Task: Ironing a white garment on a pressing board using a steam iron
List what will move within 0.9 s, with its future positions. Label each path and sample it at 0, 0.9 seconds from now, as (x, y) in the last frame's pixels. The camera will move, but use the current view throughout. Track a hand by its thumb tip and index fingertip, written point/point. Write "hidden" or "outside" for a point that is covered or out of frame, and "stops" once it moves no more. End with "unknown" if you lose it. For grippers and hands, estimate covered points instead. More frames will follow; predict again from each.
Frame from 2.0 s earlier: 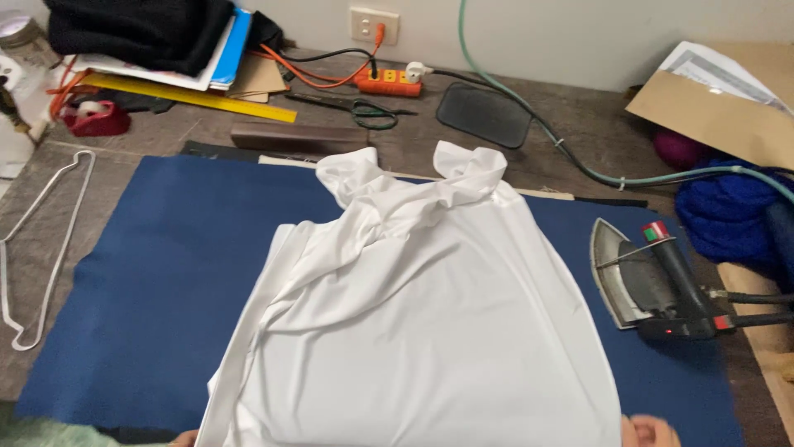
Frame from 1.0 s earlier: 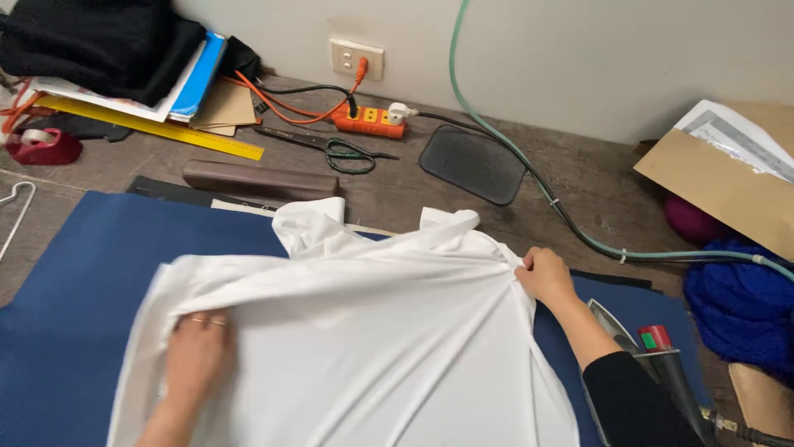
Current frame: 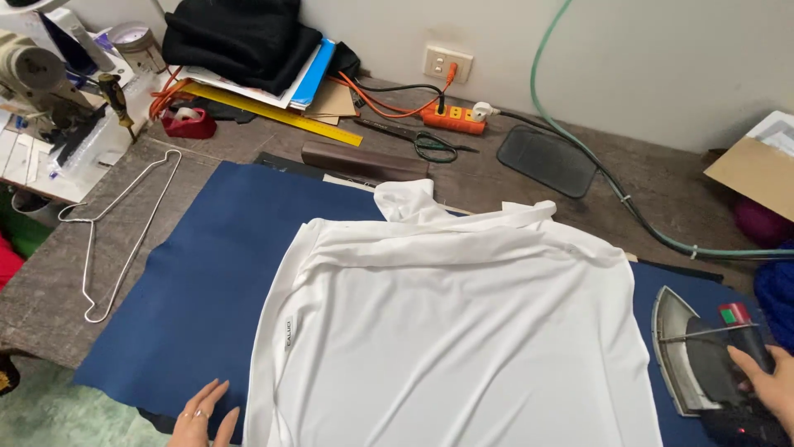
steam iron: (713, 358) (556, 164)
left hand: (236, 410)/(228, 381) (273, 400)/(236, 370)
right hand: (729, 346)/(752, 347) (561, 148)/(563, 142)

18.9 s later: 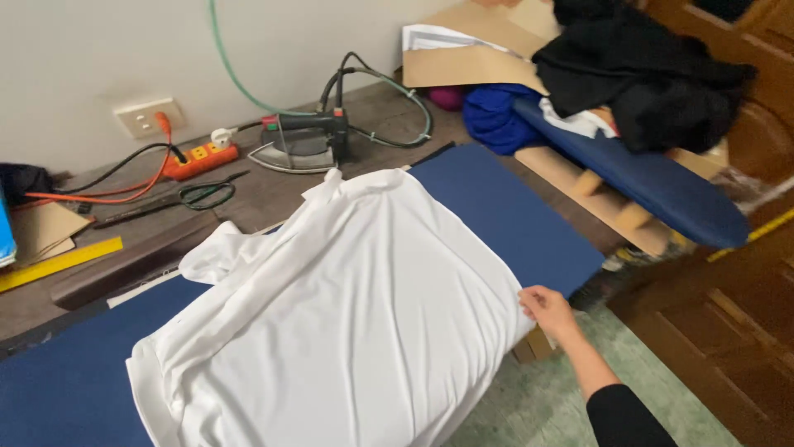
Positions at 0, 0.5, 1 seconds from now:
right hand: (522, 294)/(519, 295) (464, 221)/(469, 216) (453, 211)/(459, 212)

